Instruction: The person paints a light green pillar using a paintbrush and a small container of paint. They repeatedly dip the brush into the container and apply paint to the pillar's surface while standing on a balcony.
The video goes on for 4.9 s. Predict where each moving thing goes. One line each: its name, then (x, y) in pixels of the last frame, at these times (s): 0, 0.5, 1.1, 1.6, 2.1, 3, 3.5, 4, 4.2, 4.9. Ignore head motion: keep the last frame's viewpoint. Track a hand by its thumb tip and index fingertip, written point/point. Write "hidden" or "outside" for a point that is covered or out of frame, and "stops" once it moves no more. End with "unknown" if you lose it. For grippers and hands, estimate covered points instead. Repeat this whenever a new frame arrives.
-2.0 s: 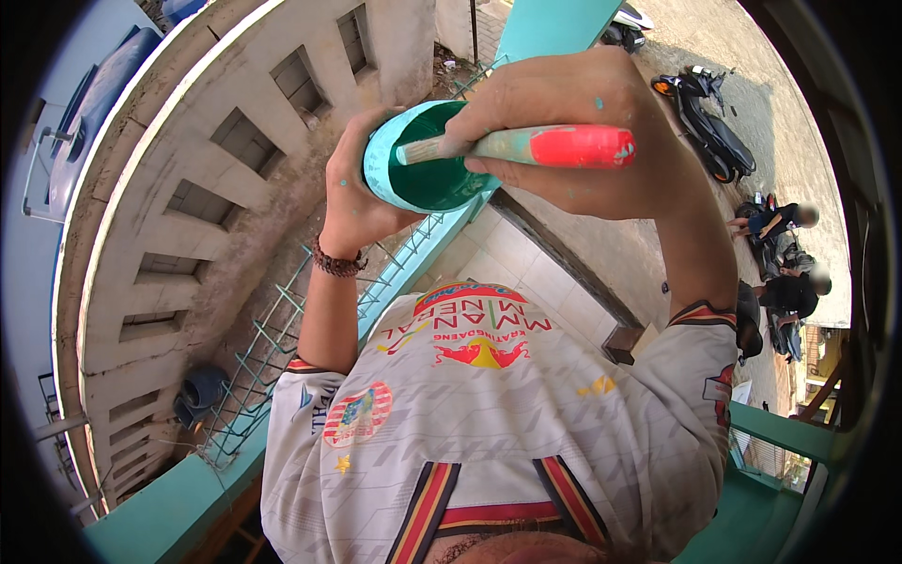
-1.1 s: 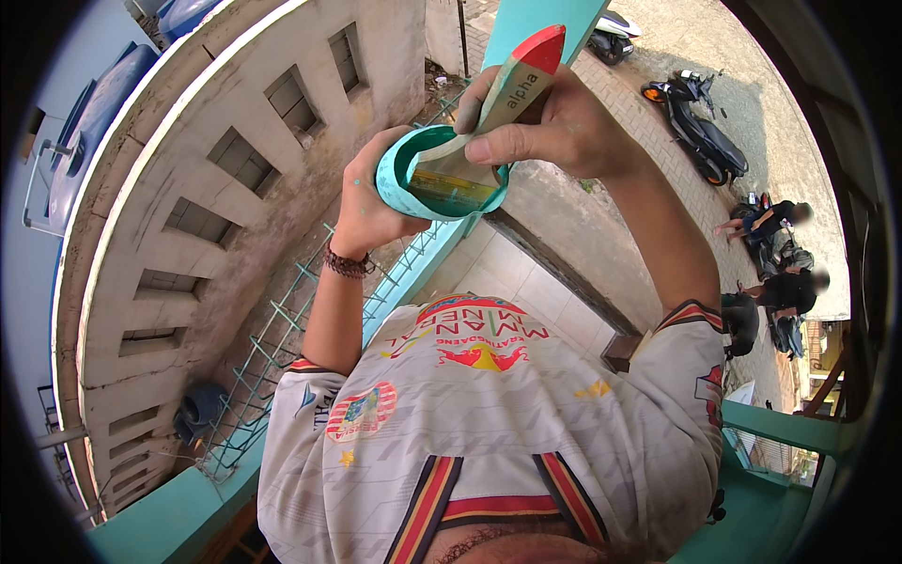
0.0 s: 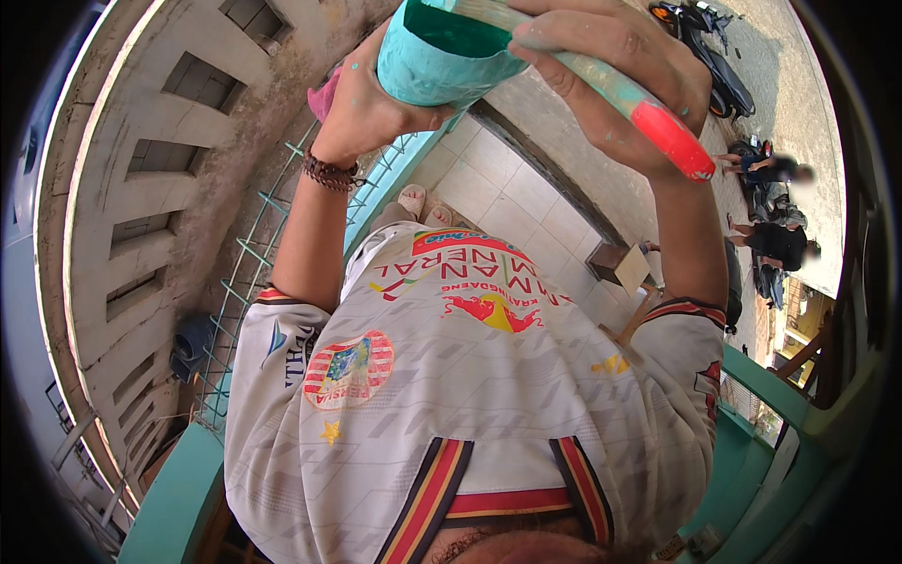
small teal paint container: (448, 51) (449, 75) (437, 65) (384, 25) (373, 14) (385, 21) (385, 28) stops
paintbrush with red-tipped handle: (571, 59) (513, 38) (546, 27) (578, 43) (652, 14) hidden hidden hidden hidden hidden
left hand: (444, 118)/(435, 36) (437, 122)/(439, 46) (433, 108)/(426, 46) (404, 40)/(371, 20) (395, 30)/(350, 20) (400, 37)/(350, 26) (400, 41)/(351, 28) (403, 39)/(353, 25) (400, 41)/(354, 27) (392, 43)/(346, 31)
right hand: (528, 52)/(523, 23) (506, 54)/(505, 26) (573, 19)/(568, 15) (601, 49)/(588, 40) (659, 21)/(673, 18) unknown

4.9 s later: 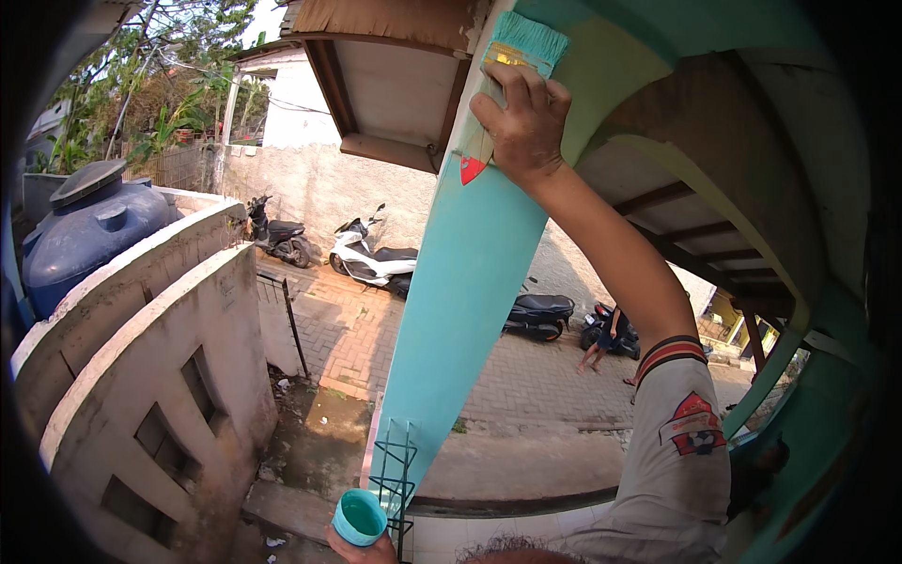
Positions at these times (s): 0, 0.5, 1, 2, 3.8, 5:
paintbrush with red-tipped handle: (506, 87) (529, 61) (514, 97) (519, 112) (573, 147) (682, 115)
right hand: (486, 110)/(480, 110) (513, 90)/(507, 91) (495, 115)/(491, 113) (526, 119)/(521, 112) (564, 153)/(562, 149) (678, 115)/(681, 101)

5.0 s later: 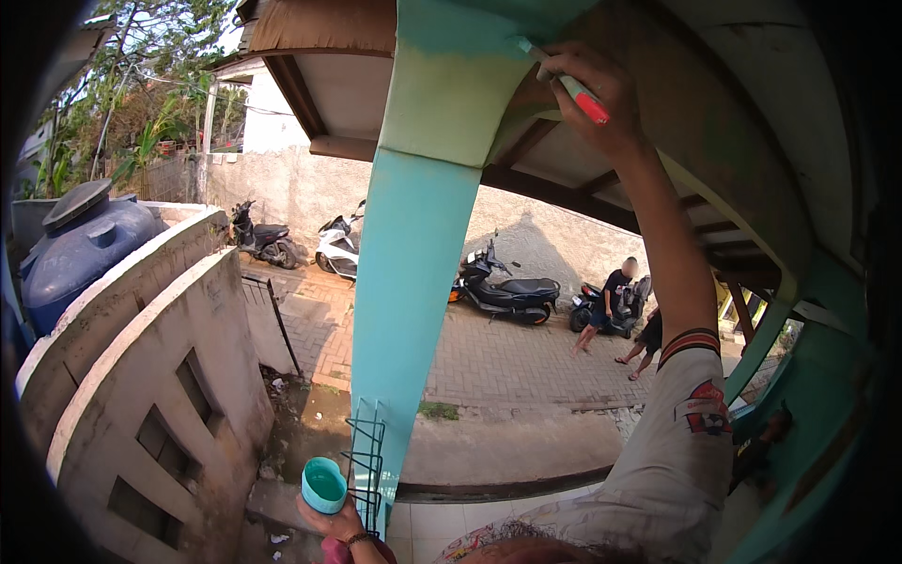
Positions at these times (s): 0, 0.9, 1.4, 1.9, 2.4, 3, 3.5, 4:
paintbrush with red-tipped handle: (558, 78) (568, 92) (608, 96) (521, 115) (528, 138) (592, 134) (545, 127) (523, 114)
right hand: (557, 79)/(551, 64) (572, 89)/(564, 83) (592, 96)/(595, 91) (516, 118)/(513, 112) (517, 143)/(517, 143) (567, 122)/(584, 131) (541, 95)/(550, 114) (534, 88)/(541, 110)

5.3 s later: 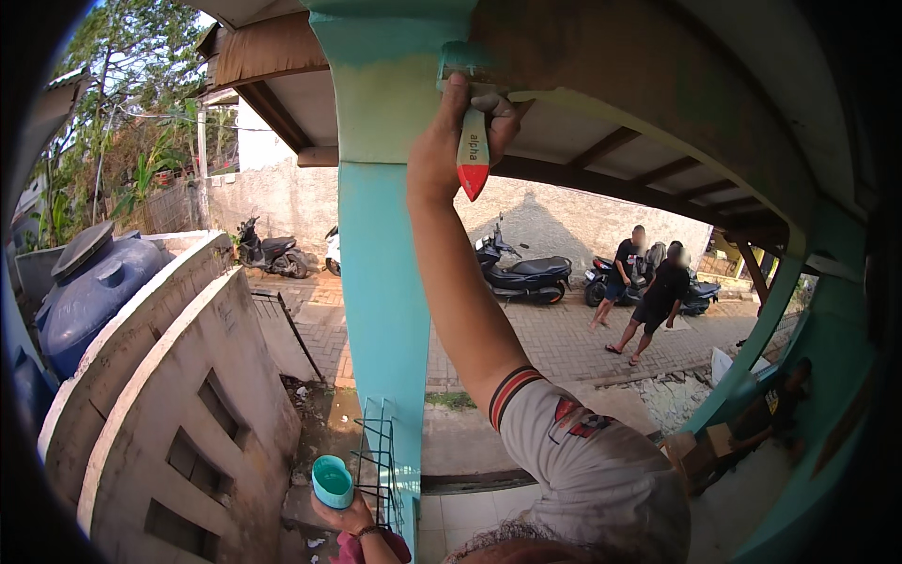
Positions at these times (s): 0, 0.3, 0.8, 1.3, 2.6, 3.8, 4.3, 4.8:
small teal paint container: (333, 482) (332, 480) (326, 482) (380, 503) (389, 507) (398, 507) (418, 504) (414, 513)
paintbrush with red-tipped handle: (471, 113) (457, 132) (510, 419) (486, 448) (433, 510) (453, 489) (470, 488) (458, 487)
left hand: (350, 492)/(313, 490) (349, 488)/(312, 488) (350, 487)/(310, 489) (396, 516)/(351, 490) (411, 517)/(365, 487) (430, 538)/(379, 493) (450, 535)/(405, 485) (438, 537)/(394, 498)
right hand: (456, 78)/(476, 99) (431, 112)/(454, 127) (511, 410)/(510, 407) (501, 452)/(497, 429) (438, 511)/(427, 506) (454, 495)/(439, 492) (460, 486)/(459, 489) (460, 506)/(443, 493)

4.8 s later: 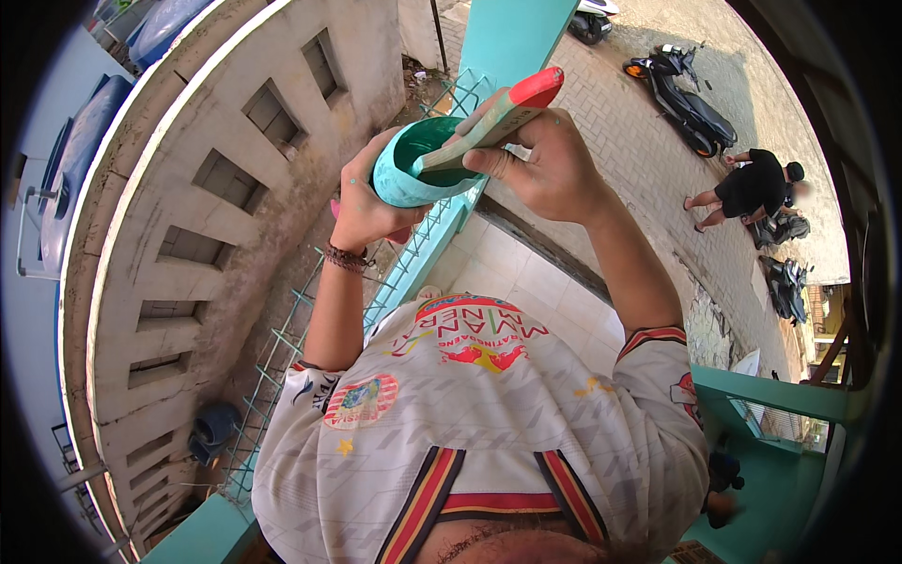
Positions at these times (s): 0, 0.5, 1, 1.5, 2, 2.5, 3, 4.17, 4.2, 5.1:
small teal paint container: (426, 164) (431, 189) (450, 182) (438, 145) (384, 123) (378, 122) (391, 118) stops
paintbrush with red-tipped handle: (479, 134) (464, 149) (490, 138) (532, 112) (541, 109) hidden hidden hidden hidden outside
left hand: (431, 207)/(416, 136) (431, 218)/(420, 158) (446, 216)/(437, 160) (449, 178)/(428, 132) (407, 134)/(374, 123) (398, 134)/(361, 132) stops
right hand: (465, 158)/(459, 132) (450, 164)/(447, 145) (485, 138)/(482, 126) (560, 110)/(543, 110) (557, 110)/(556, 103) unknown

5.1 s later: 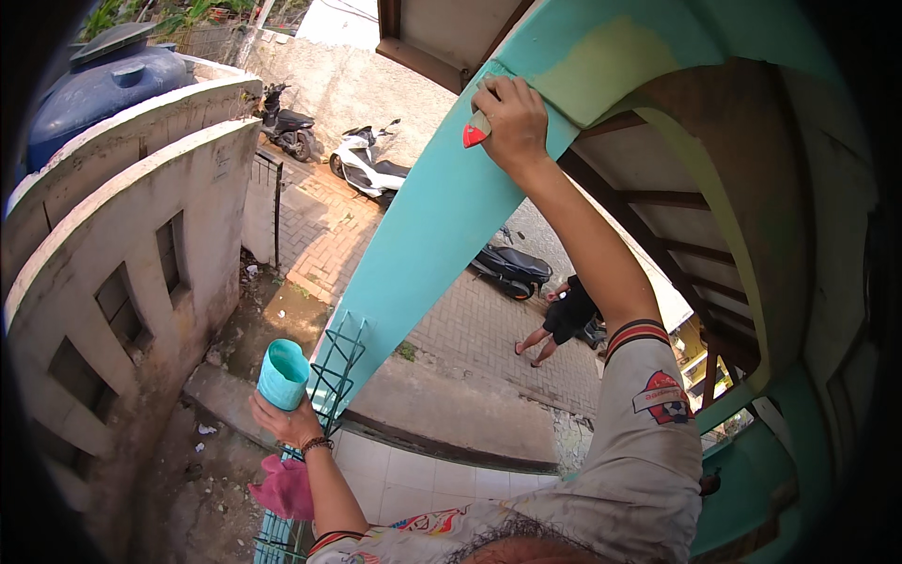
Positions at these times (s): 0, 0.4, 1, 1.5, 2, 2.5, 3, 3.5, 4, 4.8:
paintbrush with red-tipped handle: (488, 107) (508, 79) (646, 34) (523, 114) (562, 100) (599, 96) (682, 86) (578, 146) (675, 116) (629, 69)
right hand: (491, 103)/(486, 100) (500, 88)/(495, 84) (638, 39)/(638, 34) (522, 118)/(518, 116) (547, 119)/(543, 118) (577, 104)/(573, 102) (675, 84)/(676, 85) (574, 150)/(570, 152) (658, 119)/(659, 118) (620, 66)/(616, 63)

